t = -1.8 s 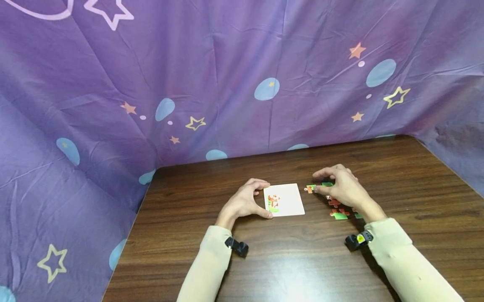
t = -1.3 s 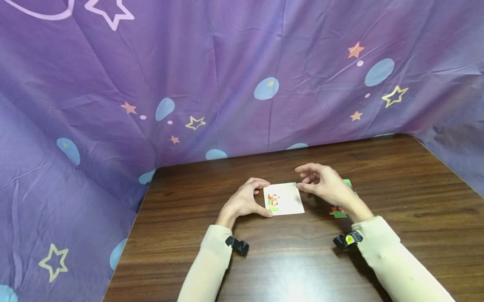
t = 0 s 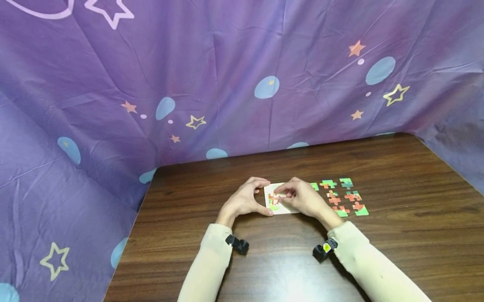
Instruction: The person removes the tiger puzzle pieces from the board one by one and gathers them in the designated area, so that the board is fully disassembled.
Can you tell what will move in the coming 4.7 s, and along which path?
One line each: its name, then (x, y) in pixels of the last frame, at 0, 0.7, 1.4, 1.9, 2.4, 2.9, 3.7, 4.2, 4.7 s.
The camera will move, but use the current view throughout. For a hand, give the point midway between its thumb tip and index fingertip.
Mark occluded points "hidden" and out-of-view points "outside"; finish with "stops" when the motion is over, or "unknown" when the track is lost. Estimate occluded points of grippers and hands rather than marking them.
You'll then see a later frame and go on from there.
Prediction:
orange and white puzzle piece: (274, 198) (275, 199) (274, 198) (274, 197) (275, 189) (309, 175) (319, 194) (317, 197) (317, 197)
right hand: (284, 195) (283, 195) (283, 196) (283, 195) (285, 188) (317, 174) (328, 193) (325, 196) (324, 196)

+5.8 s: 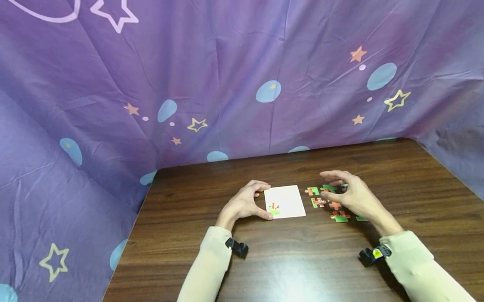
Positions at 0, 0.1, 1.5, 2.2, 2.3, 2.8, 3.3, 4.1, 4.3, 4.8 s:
green and white corner puzzle piece: (275, 210) (275, 210) (276, 210) (275, 210) (275, 211) (275, 210) (275, 210) (277, 202) (280, 198) (306, 186)
right hand: (325, 183) (321, 182) (283, 209) (283, 211) (282, 210) (282, 210) (282, 209) (286, 202) (288, 198) (313, 185)

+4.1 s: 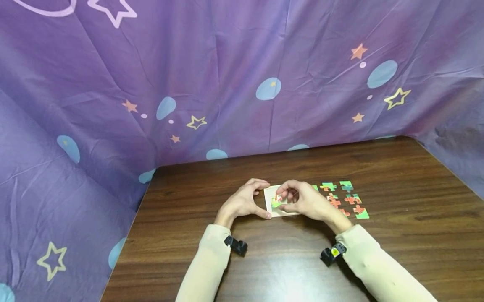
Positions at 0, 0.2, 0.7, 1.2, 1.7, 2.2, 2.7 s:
green and white corner puzzle piece: (277, 200) (280, 196) (306, 184) (324, 199) (322, 212) (320, 212) (318, 213)
right hand: (285, 200) (288, 196) (313, 183) (330, 198) (328, 210) stops

